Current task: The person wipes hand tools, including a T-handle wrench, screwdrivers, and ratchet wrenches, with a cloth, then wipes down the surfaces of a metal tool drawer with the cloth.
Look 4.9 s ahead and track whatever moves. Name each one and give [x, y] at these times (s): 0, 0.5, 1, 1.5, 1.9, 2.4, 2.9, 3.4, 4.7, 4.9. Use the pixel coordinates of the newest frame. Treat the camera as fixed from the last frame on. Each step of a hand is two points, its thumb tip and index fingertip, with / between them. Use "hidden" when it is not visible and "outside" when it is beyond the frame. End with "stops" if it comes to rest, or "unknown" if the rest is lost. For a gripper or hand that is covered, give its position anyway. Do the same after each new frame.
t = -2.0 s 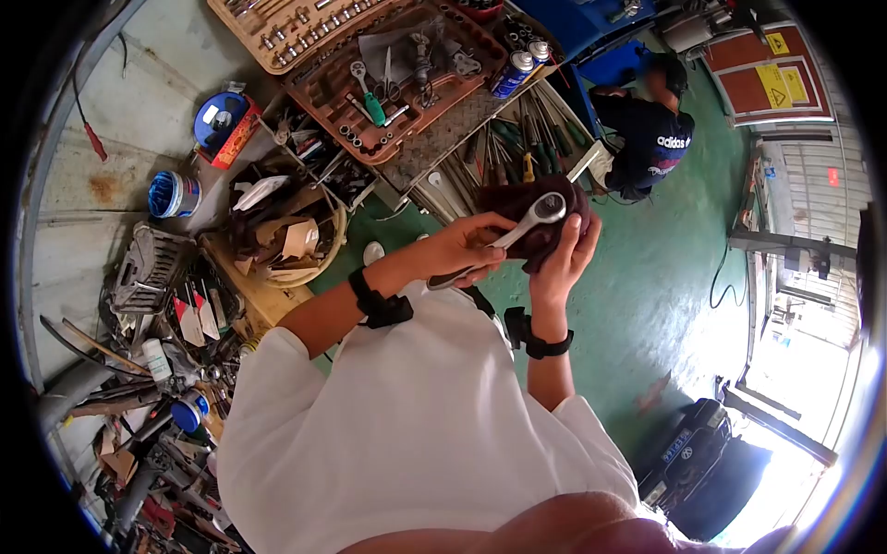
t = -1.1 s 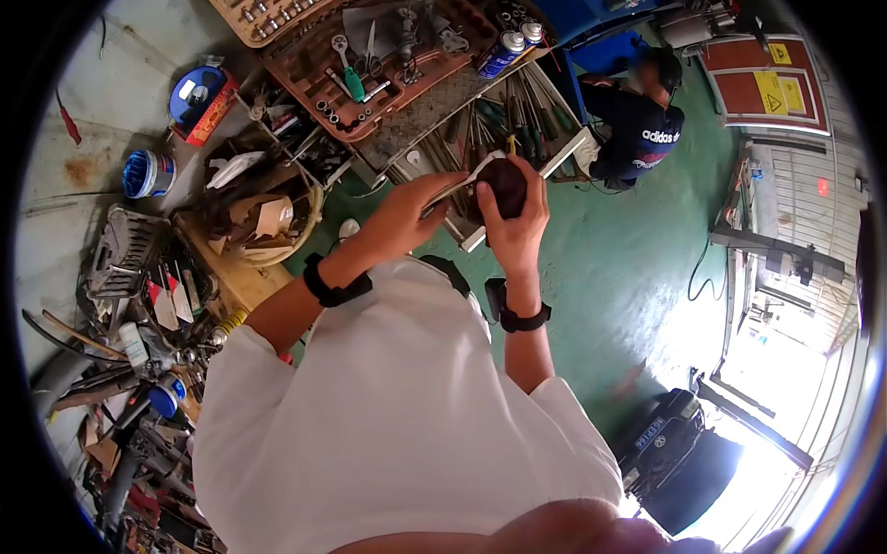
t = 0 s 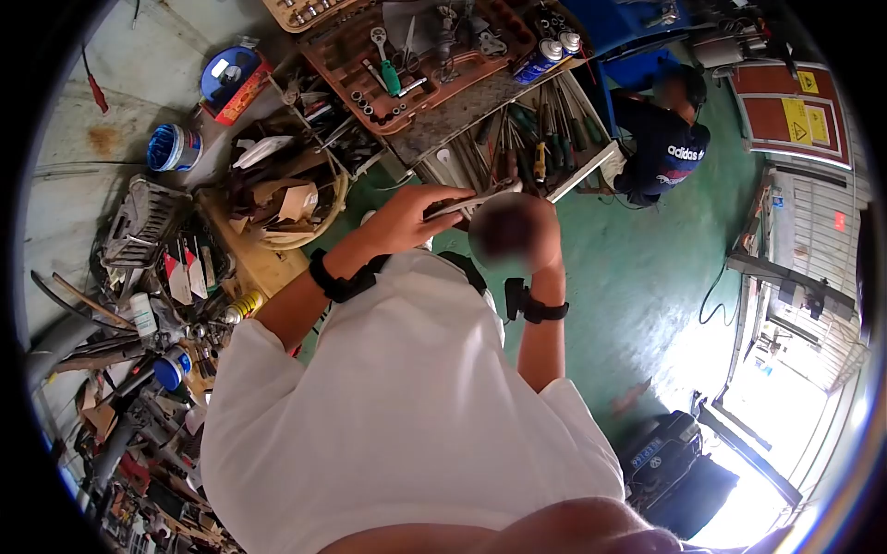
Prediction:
large silver ratchet wrench: [468, 204] [469, 207] [474, 200] [474, 221] [479, 219] [485, 217] [448, 235] [438, 220] [425, 133] [403, 138]
maroon cloth: [504, 229] [506, 224] [505, 228] [484, 253] [508, 241] [539, 225] [491, 212] [471, 197] [430, 173] [415, 190]
left hand: [459, 218]/[471, 194] [463, 224]/[472, 204] [466, 213]/[479, 191] [449, 231]/[483, 214] [468, 231]/[479, 211] [482, 232]/[491, 208] [449, 257]/[454, 238] [442, 189]/[457, 190] [416, 128]/[438, 147] [402, 123]/[412, 132]
right hand: [524, 207]/[517, 199] [511, 214]/[523, 201] [521, 205]/[526, 203] [531, 244]/[526, 220] [538, 229]/[555, 214] [518, 234]/[543, 217] [491, 223]/[500, 196] [474, 223]/[477, 191] [418, 190]/[431, 145] [415, 214]/[410, 188]

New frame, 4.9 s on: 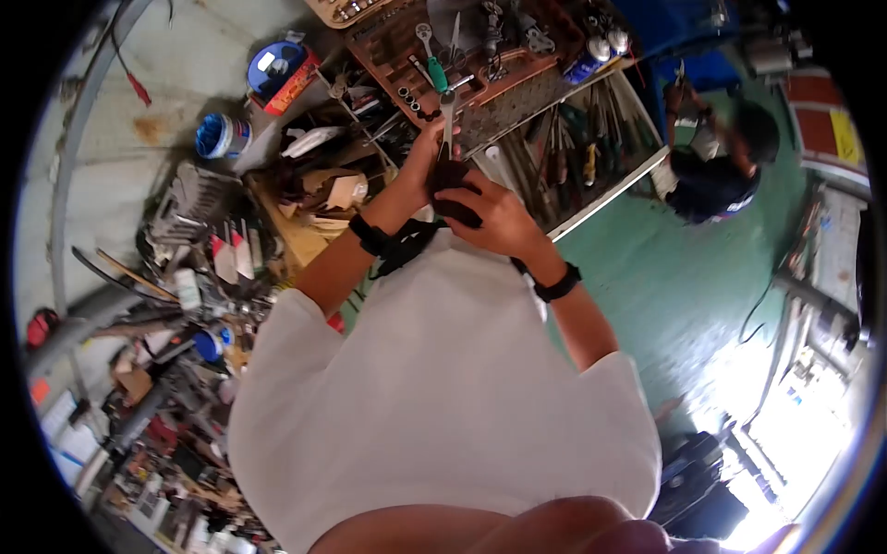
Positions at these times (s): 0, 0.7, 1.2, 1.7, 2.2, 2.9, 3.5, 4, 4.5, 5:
large silver ratchet wrench: [446, 138] [445, 143] [473, 145] [450, 146] [462, 177] [413, 90] [408, 68] stops
maroon cloth: [455, 193] [491, 216] [488, 198] [500, 191] [476, 170] [551, 255] [536, 264] [536, 261] [543, 261] [557, 237]
left hand: [445, 124]/[455, 133] [456, 119]/[449, 140] [475, 140]/[486, 147] [470, 173]/[468, 164] [476, 201]/[479, 190] [435, 98]/[429, 98] [431, 81]/[423, 80] [422, 71]/[419, 73] [421, 73]/[415, 77] [433, 71]/[409, 71]
right hand: [453, 217]/[449, 191] [479, 224]/[488, 217] [470, 204]/[481, 201] [483, 198]/[494, 191] [484, 195]/[475, 168] [563, 232]/[598, 226] [545, 240]/[560, 239] [548, 240]/[562, 236] [564, 237]/[574, 235] [552, 236]/[567, 222]

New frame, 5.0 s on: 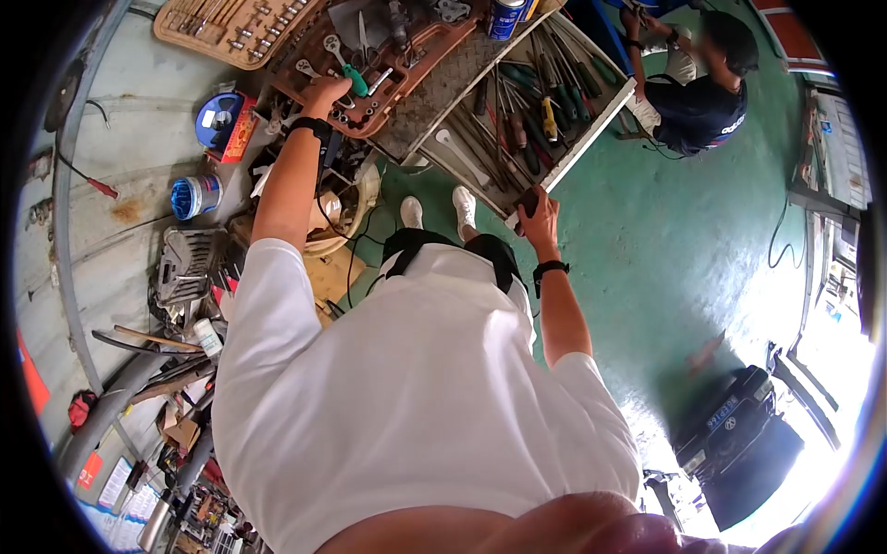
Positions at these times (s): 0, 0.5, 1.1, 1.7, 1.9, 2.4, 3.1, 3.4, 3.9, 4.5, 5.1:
maroon cloth: [528, 206] [572, 161] [549, 183] [504, 232] [500, 242] [527, 223] [567, 177] [552, 223] [476, 196] [438, 177] [456, 193]
left hand: [351, 79]/[332, 86] [389, 90]/[379, 75] [451, 195]/[450, 170] [442, 192]/[445, 166] [440, 193]/[444, 166] [443, 195]/[446, 166] [476, 203]/[448, 169] [472, 201]/[452, 168] [476, 213]/[472, 195] [441, 184]/[428, 177] [456, 188]/[447, 181]
right hand: [522, 206]/[534, 188] [576, 147]/[591, 143] [549, 183]/[560, 164] [508, 231]/[508, 214] [509, 246]/[499, 226] [536, 211]/[541, 200] [572, 178]/[575, 157] [558, 216]/[550, 196] [488, 200]/[491, 174] [463, 199]/[459, 174] [492, 221]/[486, 196]

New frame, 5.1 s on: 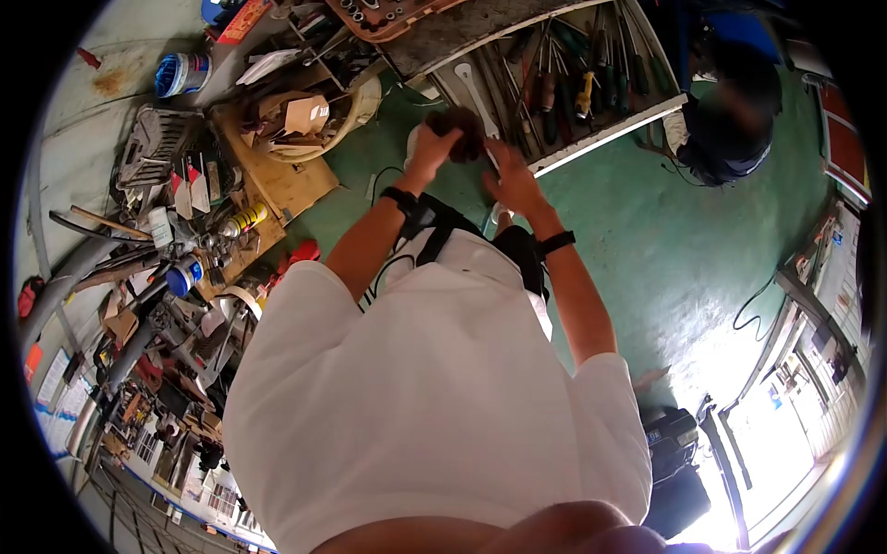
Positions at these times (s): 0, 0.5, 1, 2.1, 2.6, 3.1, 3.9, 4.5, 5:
maroon cloth: [457, 133] [462, 97] [481, 128] [520, 202] [595, 152] [591, 161] [576, 149] [595, 139] [643, 121]
left hand: [459, 127]/[451, 117] [465, 122]/[463, 98] [468, 148]/[483, 127] [512, 217]/[526, 188] [413, 226]/[414, 216] [392, 229]/[392, 228] [462, 126]/[458, 125] [445, 105]/[449, 93] [456, 98]/[453, 95]
right hand: [488, 175]/[491, 146] [531, 184]/[539, 157] [532, 184]/[536, 161] [524, 205]/[543, 182] [601, 152]/[618, 154] [596, 161]/[608, 158] [563, 155]/[594, 153] [591, 148]/[608, 138] [652, 120]/[659, 107]

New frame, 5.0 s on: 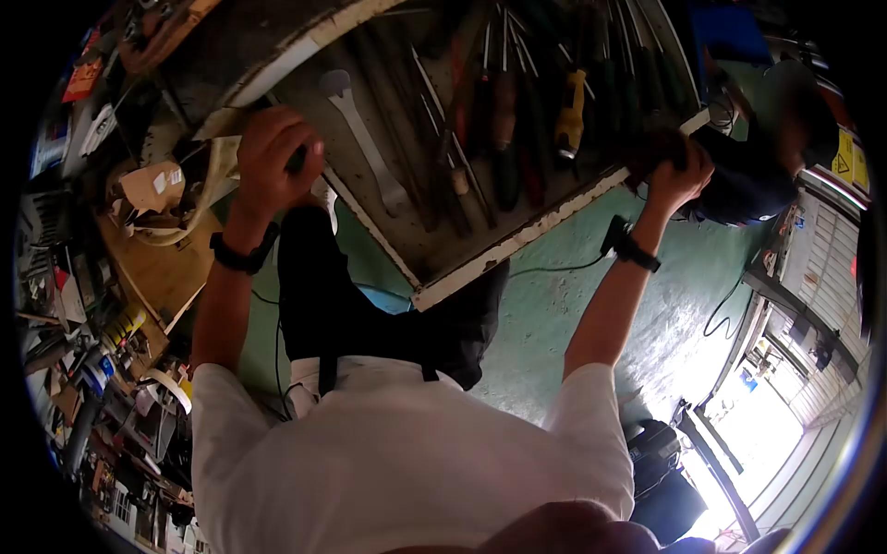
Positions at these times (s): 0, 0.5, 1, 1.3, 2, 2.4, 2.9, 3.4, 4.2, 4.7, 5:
maroon cloth: [657, 157] [652, 153] [639, 172] [548, 232] [577, 218] [611, 198] [511, 258] [602, 203] [583, 213] [571, 216] [472, 281]
left hand: [318, 144]/[312, 137] [302, 141]/[307, 135] [301, 144]/[308, 127] [303, 141]/[312, 129] [302, 165]/[313, 141] [298, 156]/[294, 132] [302, 164]/[290, 143] [308, 187]/[289, 161] [312, 188]/[296, 164] [309, 189]/[285, 162] [310, 188]/[286, 157]
right hand: [672, 155]/[684, 133] [660, 132]/[671, 121] [656, 149]/[674, 143] [570, 225]/[583, 212] [589, 214]/[612, 203] [617, 197]/[643, 191] [515, 264]/[539, 259] [600, 202]/[623, 201] [576, 214]/[600, 214] [566, 221]/[587, 218] [474, 283]/[487, 284]

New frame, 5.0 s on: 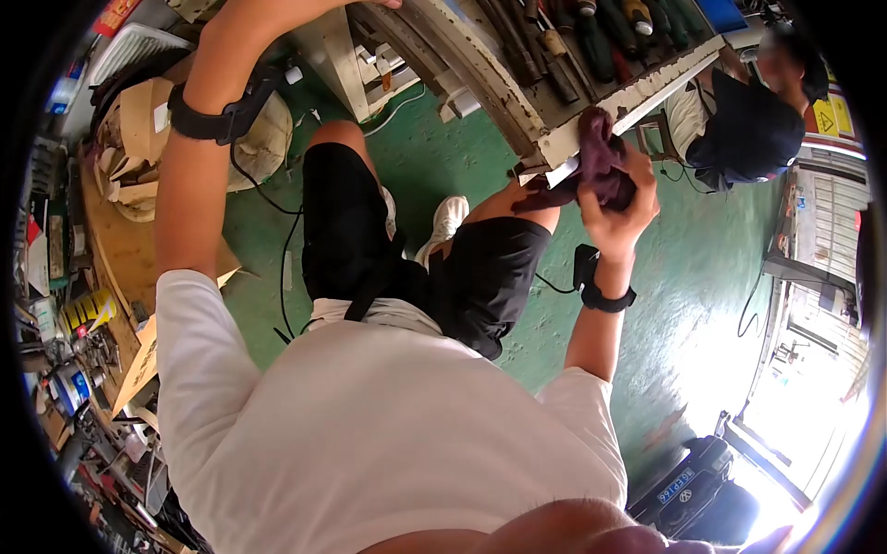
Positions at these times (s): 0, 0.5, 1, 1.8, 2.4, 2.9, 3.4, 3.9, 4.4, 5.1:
maroon cloth: [592, 163] [662, 111] [677, 97] [695, 81] [656, 120] [691, 93] [686, 96] [656, 132] [654, 140] [516, 219]
right hand: [591, 175]/[619, 151] [648, 98]/[678, 91] unknown

